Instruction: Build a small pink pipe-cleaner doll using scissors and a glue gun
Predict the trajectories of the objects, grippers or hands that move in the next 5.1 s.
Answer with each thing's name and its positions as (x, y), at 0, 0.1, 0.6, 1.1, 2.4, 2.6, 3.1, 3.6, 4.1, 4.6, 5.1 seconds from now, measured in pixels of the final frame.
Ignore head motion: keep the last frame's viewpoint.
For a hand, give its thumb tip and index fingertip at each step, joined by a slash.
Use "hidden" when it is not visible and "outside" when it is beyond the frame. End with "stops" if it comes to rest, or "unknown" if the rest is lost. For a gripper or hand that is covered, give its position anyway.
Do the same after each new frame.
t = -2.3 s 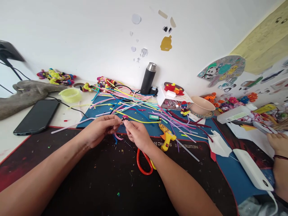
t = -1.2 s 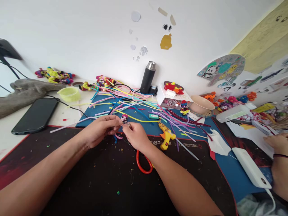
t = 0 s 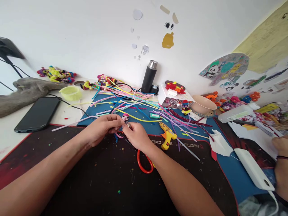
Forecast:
small pink pipe-cleaner doll body: (128, 125) (128, 125) (127, 124) (131, 120) (134, 119) (135, 119) (134, 119) (137, 120) (134, 123) stops
right hand: (122, 125)/(129, 134) (121, 125)/(129, 134) (120, 125)/(128, 134) (123, 119)/(128, 126) (127, 118)/(127, 120) (128, 117)/(129, 119) (126, 117)/(128, 120) (132, 121)/(135, 123) (132, 125)/(134, 125) (130, 121)/(131, 123) (127, 123)/(128, 125)

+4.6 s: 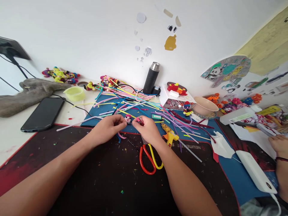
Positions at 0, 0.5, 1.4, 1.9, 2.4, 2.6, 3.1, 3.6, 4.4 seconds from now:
small pink pipe-cleaner doll body: (138, 121) (137, 122) (134, 122) stops
right hand: (133, 122)/(134, 124) (130, 123)/(131, 125) (128, 123)/(131, 127) (127, 124)/(132, 128) unknown

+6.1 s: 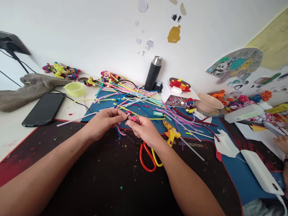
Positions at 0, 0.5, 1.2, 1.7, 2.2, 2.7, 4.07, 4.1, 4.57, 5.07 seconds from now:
right hand: (125, 121)/(129, 124) (129, 118)/(135, 124) (127, 120)/(137, 125) (129, 115)/(134, 123) (125, 118)/(132, 126) (125, 117)/(129, 125) (129, 114)/(133, 121) (129, 115)/(133, 122) (125, 117)/(129, 125) unknown

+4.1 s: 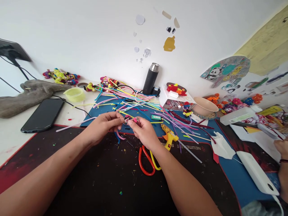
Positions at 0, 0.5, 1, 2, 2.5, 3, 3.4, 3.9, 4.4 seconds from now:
left hand: (127, 119)/(123, 123) (127, 119)/(123, 123) (131, 121)/(125, 125) (130, 120)/(127, 129) (129, 122)/(125, 126) (127, 119)/(124, 123) (126, 120)/(125, 124) stops

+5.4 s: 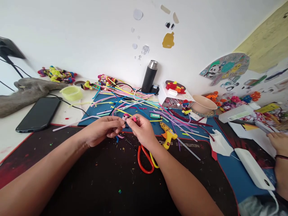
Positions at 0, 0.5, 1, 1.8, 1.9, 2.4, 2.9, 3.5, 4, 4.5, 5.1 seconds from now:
small pink pipe-cleaner doll body: (132, 119) (133, 119) (130, 119) (127, 123) (127, 123) (129, 125) (128, 125) (125, 127) (126, 123) (128, 124) (129, 124)
left hand: (127, 124)/(123, 128) (131, 121)/(127, 127) (125, 116)/(119, 124) (129, 119)/(122, 126) (129, 119)/(123, 126) (127, 118)/(122, 125) (128, 119)/(122, 126) (126, 116)/(120, 124) (126, 117)/(119, 124) stops
right hand: (127, 118)/(130, 124) (128, 117)/(132, 124) (125, 118)/(127, 125) (124, 122)/(131, 132) (124, 123)/(131, 133) (124, 125)/(132, 133) (124, 126)/(131, 133) (117, 128)/(120, 134) (122, 122)/(128, 134) (123, 125)/(132, 132) (124, 125)/(131, 132)

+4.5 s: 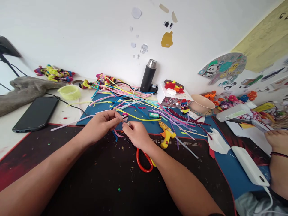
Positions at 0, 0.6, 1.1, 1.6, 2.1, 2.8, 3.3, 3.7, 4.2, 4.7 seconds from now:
small pink pipe-cleaner doll body: (127, 124) (128, 123) (128, 123) (127, 124) (126, 125) (133, 116) (133, 116) (134, 116) stops
right hand: (122, 124)/(131, 131) (123, 124)/(130, 131) (122, 124)/(130, 131) (120, 125)/(131, 132) (119, 126)/(129, 132) (127, 115)/(130, 121) (128, 115)/(130, 120) (127, 115)/(129, 119) (130, 114)/(130, 118) (129, 114)/(131, 118)

